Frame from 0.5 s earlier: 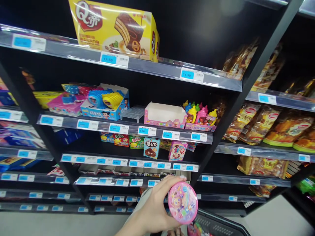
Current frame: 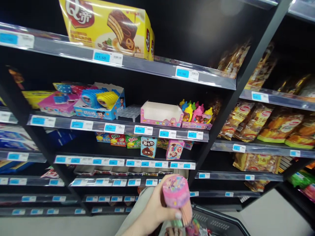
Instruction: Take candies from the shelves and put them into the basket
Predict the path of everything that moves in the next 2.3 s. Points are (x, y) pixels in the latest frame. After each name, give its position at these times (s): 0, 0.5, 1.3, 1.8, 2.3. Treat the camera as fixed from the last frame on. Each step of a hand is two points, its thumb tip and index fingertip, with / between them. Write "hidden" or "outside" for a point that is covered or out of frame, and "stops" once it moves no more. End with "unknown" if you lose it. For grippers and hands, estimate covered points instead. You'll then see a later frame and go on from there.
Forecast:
pink-lidded jar of candy sticks: (178, 199) (174, 192) (175, 190) (181, 196) (185, 207)
left hand: (180, 216)/(177, 178) (169, 176)/(182, 186) (171, 177)/(178, 183) (178, 188)/(184, 191) (185, 197)/(188, 192)

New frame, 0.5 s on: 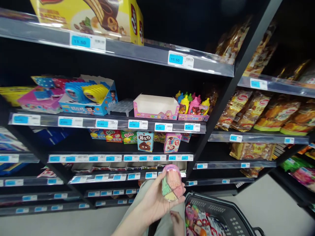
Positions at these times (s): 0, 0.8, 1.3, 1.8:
pink-lidded jar of candy sticks: (172, 184) (173, 182) (179, 188) (183, 197)
left hand: (166, 170)/(179, 178) (169, 170)/(176, 175) (176, 180)/(182, 182) (183, 188)/(185, 183)
right hand: (169, 215)/(170, 215) (180, 215)/(177, 216) unknown

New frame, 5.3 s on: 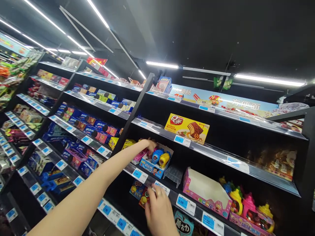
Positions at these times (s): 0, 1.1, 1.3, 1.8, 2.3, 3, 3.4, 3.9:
bunch of pink lollipop packs: (154, 148) (157, 147) (156, 146) (158, 146) (158, 143) outside outside outside

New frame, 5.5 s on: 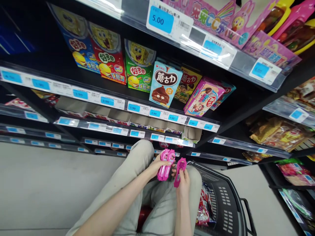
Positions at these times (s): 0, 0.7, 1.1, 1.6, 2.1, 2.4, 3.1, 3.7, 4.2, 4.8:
left hand: (171, 163)/(170, 156) (172, 163)/(171, 156) (171, 163)/(170, 153) (171, 162)/(170, 154) (172, 162)/(170, 153) (172, 162)/(170, 154) (171, 162)/(171, 156) (171, 162)/(171, 156) (173, 164)/(172, 155) (175, 171)/(174, 158)

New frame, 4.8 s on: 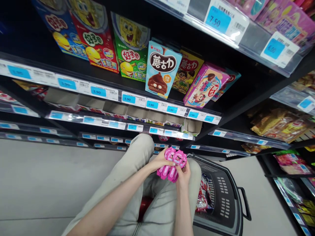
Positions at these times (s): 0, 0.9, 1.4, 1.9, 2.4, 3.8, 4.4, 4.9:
bunch of pink lollipop packs: (167, 163) (164, 158) (163, 157) (165, 161) (166, 162) (167, 158) (167, 158) (166, 165)
pink lollipop pack: (177, 165) (178, 168) (177, 167) (175, 165) (175, 165) (182, 171) (184, 169) (178, 165)
left hand: (175, 164)/(173, 151) (173, 154)/(169, 149) (171, 153)/(169, 149) (172, 157)/(171, 154) (174, 160)/(174, 156) (171, 154)/(171, 151) (171, 154)/(171, 151) (174, 162)/(173, 157)
right hand: (176, 163)/(181, 157) (181, 163)/(179, 161) (180, 162)/(179, 158) (178, 161)/(181, 155) (174, 162)/(182, 155) (183, 165)/(181, 161) (191, 164)/(183, 157) (181, 162)/(184, 158)

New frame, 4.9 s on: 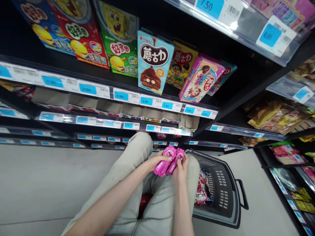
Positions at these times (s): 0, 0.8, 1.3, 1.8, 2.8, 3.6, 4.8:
pink lollipop pack: (176, 161) (207, 192) hidden hidden hidden hidden hidden
right hand: (179, 158)/(182, 154) (209, 183)/(209, 186) unknown

